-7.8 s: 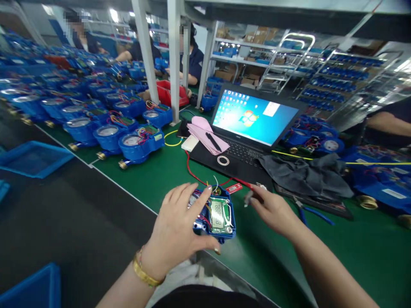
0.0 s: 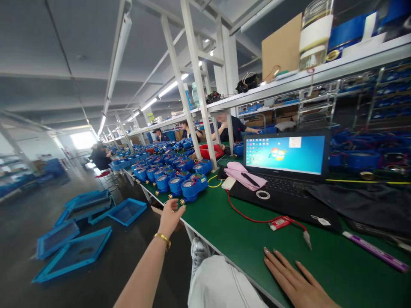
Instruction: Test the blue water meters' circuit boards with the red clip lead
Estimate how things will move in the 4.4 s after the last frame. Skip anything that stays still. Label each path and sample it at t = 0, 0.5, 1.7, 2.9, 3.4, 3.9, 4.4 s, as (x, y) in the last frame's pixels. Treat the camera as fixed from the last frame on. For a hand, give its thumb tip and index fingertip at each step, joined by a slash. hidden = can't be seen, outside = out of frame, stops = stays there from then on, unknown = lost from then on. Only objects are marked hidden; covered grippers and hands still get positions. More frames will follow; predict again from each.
blue water meter: (194, 187) (193, 184) (230, 219) (231, 220) (230, 218) stops
blue-handled cutting pliers: outside outside outside (339, 238) (249, 227) stops
left hand: (180, 203)/(177, 200) (192, 182)/(188, 179) (214, 210)/(215, 213) (221, 214)/(225, 216) (222, 215)/(224, 217) stops
right hand: (292, 307)/(261, 266) (286, 292)/(259, 261) (356, 242)/(346, 231) (339, 231)/(302, 238) (247, 222)/(242, 239) (244, 230)/(248, 243) (245, 234)/(251, 247)

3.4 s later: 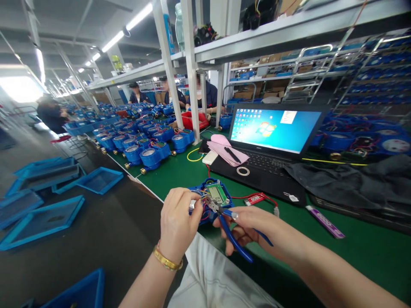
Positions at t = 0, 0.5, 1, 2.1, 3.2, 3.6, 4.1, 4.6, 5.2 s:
red clip lead: (245, 197) (245, 197) (245, 197) (245, 197) (247, 181) (239, 176) (224, 178) (223, 180) (220, 181)
blue-handled cutting pliers: (231, 224) (228, 220) (227, 218) (271, 180) (334, 203) stops
left hand: (197, 200)/(200, 202) (198, 201)/(202, 201) (199, 203)/(202, 204) (192, 199)/(192, 199) (215, 218)/(206, 187) (215, 216)/(208, 187) (220, 220)/(209, 188) stops
right hand: (229, 216)/(219, 231) (223, 222)/(225, 233) (223, 224)/(227, 237) (270, 191)/(264, 186) (269, 195)/(254, 193) (243, 190)/(240, 184) (222, 202)/(221, 201) (222, 204)/(220, 203) (221, 203)/(218, 204)

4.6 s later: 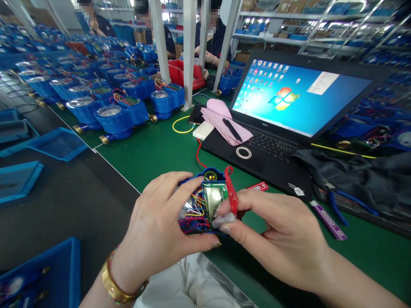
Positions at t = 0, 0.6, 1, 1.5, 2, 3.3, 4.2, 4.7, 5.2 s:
red clip lead: (228, 174) (224, 175) (222, 175) (215, 175) (208, 179) (206, 181) (204, 183) stops
left hand: (213, 230)/(204, 182) (215, 232)/(204, 184) (214, 229)/(203, 184) (211, 227)/(202, 185) (202, 224)/(204, 185) (205, 226)/(204, 187) (208, 238)/(204, 187) (205, 229)/(200, 185) (200, 231)/(201, 185)
right hand: (225, 218)/(223, 218) (225, 219)/(220, 221) (224, 224)/(218, 224) (226, 224)/(218, 225) (228, 229)/(222, 243) (228, 230)/(221, 239) (232, 229)/(219, 238) unknown

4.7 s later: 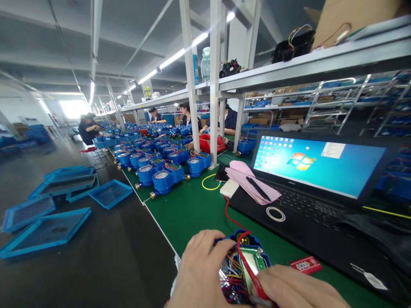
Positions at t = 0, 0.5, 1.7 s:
left hand: (248, 306)/(237, 245) (243, 306)/(238, 245) (235, 296)/(237, 244)

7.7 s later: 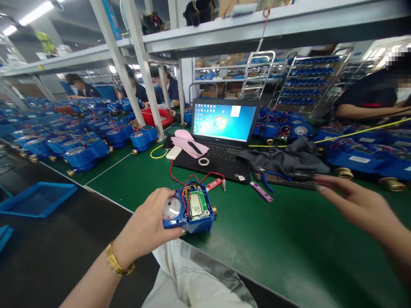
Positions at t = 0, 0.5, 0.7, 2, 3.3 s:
left hand: (180, 226)/(177, 195) (186, 215)/(181, 186) (184, 204)/(184, 190) (174, 191)/(177, 182) (187, 185)/(186, 191)
right hand: (319, 184)/(314, 180) (255, 182)/(255, 182) (255, 192)/(256, 188) (256, 189)/(257, 185) (257, 189)/(256, 187)

